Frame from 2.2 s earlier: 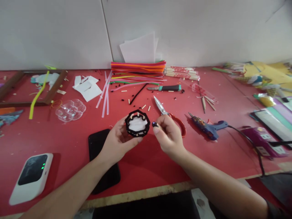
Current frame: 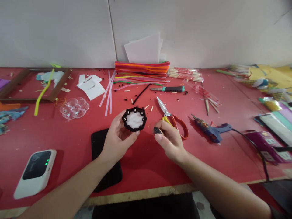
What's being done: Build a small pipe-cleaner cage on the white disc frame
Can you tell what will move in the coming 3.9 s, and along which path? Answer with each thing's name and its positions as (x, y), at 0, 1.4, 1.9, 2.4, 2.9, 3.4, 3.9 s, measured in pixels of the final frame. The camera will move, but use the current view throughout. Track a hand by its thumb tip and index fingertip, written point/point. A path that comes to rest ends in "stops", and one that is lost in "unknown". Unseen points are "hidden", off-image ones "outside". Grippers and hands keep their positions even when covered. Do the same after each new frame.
black pipe-cleaner cage on white disc: (135, 120) (138, 122) (140, 126) (142, 128) (143, 129) (145, 131) (147, 132)
small black pipe-cleaner piece: (157, 130) (162, 118) (180, 125) (180, 124) (181, 126) (179, 132) (178, 136)
left hand: (140, 130)/(128, 112) (143, 133)/(134, 115) (141, 136)/(134, 115) (140, 136)/(136, 116) (141, 137)/(137, 116) (139, 139)/(140, 118) (139, 141)/(142, 120)
right hand: (153, 133)/(157, 137) (154, 125)/(161, 124) (159, 118)/(154, 120) (156, 125)/(153, 123) (156, 125)/(152, 124) (151, 127)/(152, 124) (154, 127)/(153, 125)

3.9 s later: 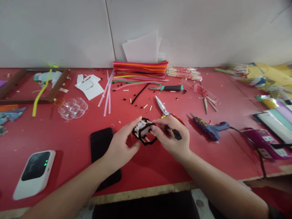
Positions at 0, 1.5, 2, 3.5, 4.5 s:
small black pipe-cleaner piece: (176, 134) (173, 120) (173, 120) (178, 115) (182, 116)
black smartphone: (105, 159) (105, 159) (105, 159) (108, 153) (92, 145)
left hand: (138, 140)/(141, 119) (136, 127)/(138, 132) (137, 128)/(138, 132) (117, 153)/(93, 140) (80, 134)/(97, 124)
right hand: (152, 126)/(152, 124) (152, 119)/(150, 122) (152, 120)/(150, 124) (160, 116)/(160, 114) (164, 115)/(164, 114)

